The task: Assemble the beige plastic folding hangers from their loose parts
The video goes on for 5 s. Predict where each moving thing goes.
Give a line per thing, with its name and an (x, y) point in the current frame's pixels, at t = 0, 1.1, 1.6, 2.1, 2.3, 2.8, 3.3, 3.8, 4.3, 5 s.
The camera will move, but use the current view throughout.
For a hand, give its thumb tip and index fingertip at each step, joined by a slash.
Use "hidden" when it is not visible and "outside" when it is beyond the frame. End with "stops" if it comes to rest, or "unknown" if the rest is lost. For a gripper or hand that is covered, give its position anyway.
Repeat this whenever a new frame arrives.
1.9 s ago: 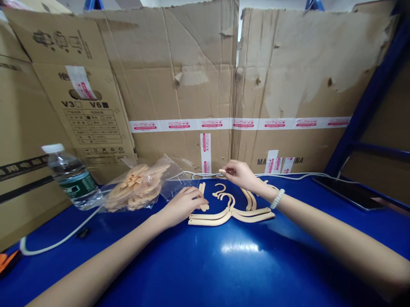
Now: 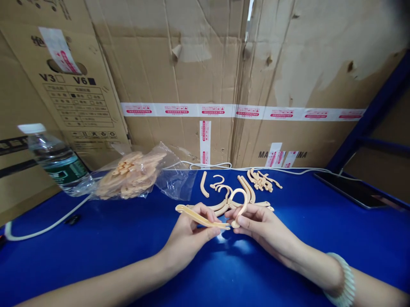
beige plastic hanger hook: (244, 199) (243, 209) (237, 212) (230, 203) (231, 202) (228, 200) (225, 200) (215, 214) (217, 215) (223, 205)
beige plastic hanger arm: (201, 219) (202, 226) (207, 209) (205, 209) (205, 208) (201, 208) stops
beige plastic hanger arm: (245, 186) (245, 186) (245, 186) (245, 186) (245, 185) (243, 182) (232, 188) (234, 200) (234, 201) (239, 204)
left hand: (224, 228)/(213, 226) (229, 238)/(218, 236) (230, 238)/(221, 220) (229, 230)/(217, 218) (228, 229)/(218, 218) (227, 226)/(215, 215) (226, 227)/(212, 213) (227, 235)/(216, 219) (228, 238)/(218, 223) (226, 233)/(215, 219)
right hand: (236, 219)/(233, 218) (232, 228)/(236, 230) (225, 234)/(229, 235) (247, 193)/(243, 195) (247, 200)/(243, 202) (256, 175)/(251, 173) (247, 203)/(249, 184) (233, 229)/(231, 217) (231, 230)/(232, 225) (228, 231)/(234, 229)

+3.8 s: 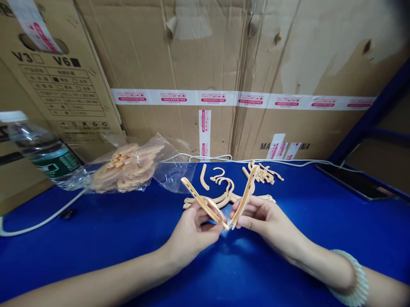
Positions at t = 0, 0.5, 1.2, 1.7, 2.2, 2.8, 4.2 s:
beige plastic hanger hook: (217, 207) (218, 208) (225, 198) (227, 168) (228, 185) (229, 188) (226, 181)
beige plastic hanger arm: (202, 203) (204, 204) (202, 203) (195, 188) (207, 215) (212, 217) (210, 210)
beige plastic hanger arm: (245, 196) (246, 198) (251, 199) (250, 199) (250, 209) (250, 211) (249, 206)
left hand: (229, 229)/(217, 213) (230, 232)/(219, 216) (228, 226)/(216, 212) (202, 186)/(193, 183) (201, 215)/(195, 215) (203, 216)/(200, 221) (200, 206)/(208, 208)
right hand: (235, 223)/(233, 211) (233, 224)/(234, 219) (230, 225)/(236, 222) (261, 203)/(259, 199) (264, 206)/(266, 207) (264, 209)/(263, 203) (260, 204)/(252, 195)

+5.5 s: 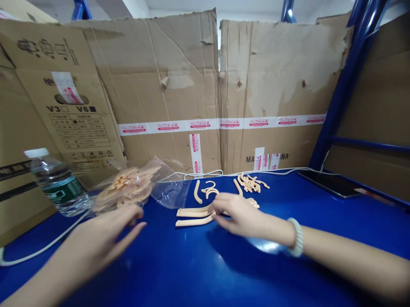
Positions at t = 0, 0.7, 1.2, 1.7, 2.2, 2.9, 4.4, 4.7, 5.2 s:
beige plastic hanger hook: (212, 182) (208, 185) (206, 187) (217, 177) (222, 205) (217, 202) (211, 204) (212, 204) (208, 204)
beige plastic hanger arm: (196, 192) (198, 190) (191, 180) (194, 194) (190, 205) (182, 222) stops
beige plastic hanger arm: (238, 187) (238, 187) (238, 187) (238, 187) (238, 187) (238, 187) (238, 188) (235, 187) (215, 195)
left hand: (139, 226)/(139, 225) (200, 199)/(201, 200) (196, 190)/(202, 190) (198, 205)/(199, 205) (204, 221)/(194, 201) (205, 225)/(198, 227) (213, 231)/(199, 227) (213, 231)/(200, 225) (213, 230)/(199, 223)
right hand: (214, 216)/(210, 216) (201, 190)/(199, 186) (207, 189)/(205, 184) (216, 182)/(217, 183) (220, 199)/(217, 202) (210, 224)/(212, 223) (247, 192)/(237, 196) (236, 188)/(235, 189) (224, 196)/(222, 191)

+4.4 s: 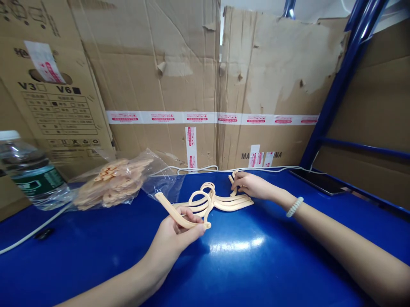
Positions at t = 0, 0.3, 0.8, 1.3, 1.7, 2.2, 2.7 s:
beige plastic hanger hook: (206, 197) (207, 197) (204, 197) (191, 206) (193, 218) (206, 195) (208, 177)
beige plastic hanger arm: (177, 217) (177, 216) (176, 215) (174, 215) (178, 215) (178, 209) (182, 196)
beige plastic hanger arm: (233, 183) (231, 181) (212, 187) (219, 195) (215, 201) (219, 197) (229, 199)
left hand: (208, 224)/(193, 221) (208, 225)/(194, 219) (208, 223)/(193, 217) (206, 224)/(188, 217) (208, 234)/(193, 223) (206, 225)/(191, 212) (179, 194)/(174, 189)
right hand: (241, 188)/(232, 192) (232, 183)/(231, 184) (220, 189)/(219, 185) (210, 215)/(209, 211) (208, 227)/(209, 219) (203, 227)/(208, 217) (238, 199)/(239, 199)

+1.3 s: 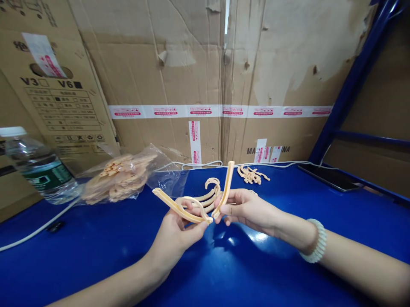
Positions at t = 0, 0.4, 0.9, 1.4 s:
beige plastic hanger hook: (196, 202) (199, 214) (211, 191) (213, 173)
beige plastic hanger arm: (179, 211) (183, 211) (183, 205) (187, 192)
beige plastic hanger arm: (226, 191) (223, 197) (226, 193) (237, 195)
left hand: (212, 221)/(193, 213) (215, 231)/(198, 219) (212, 221)/(196, 208) (184, 189)/(178, 185)
right hand: (216, 211)/(215, 207) (215, 224)/(215, 216) (210, 224)/(214, 213) (245, 195)/(246, 195)

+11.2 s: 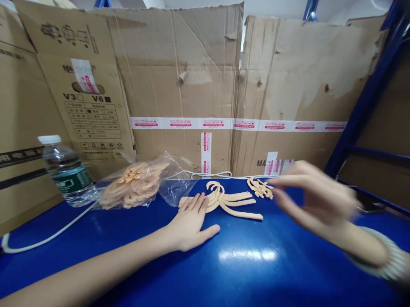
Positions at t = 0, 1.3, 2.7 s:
beige plastic hanger arm: (242, 214) (237, 200) (243, 199)
small beige plastic clip: (270, 187) (274, 188) (264, 197)
left hand: (220, 226)/(207, 198) (199, 210)/(205, 205) (198, 212)/(209, 206)
right hand: (267, 192)/(264, 184) (274, 189)/(277, 191) (258, 202)/(261, 206)

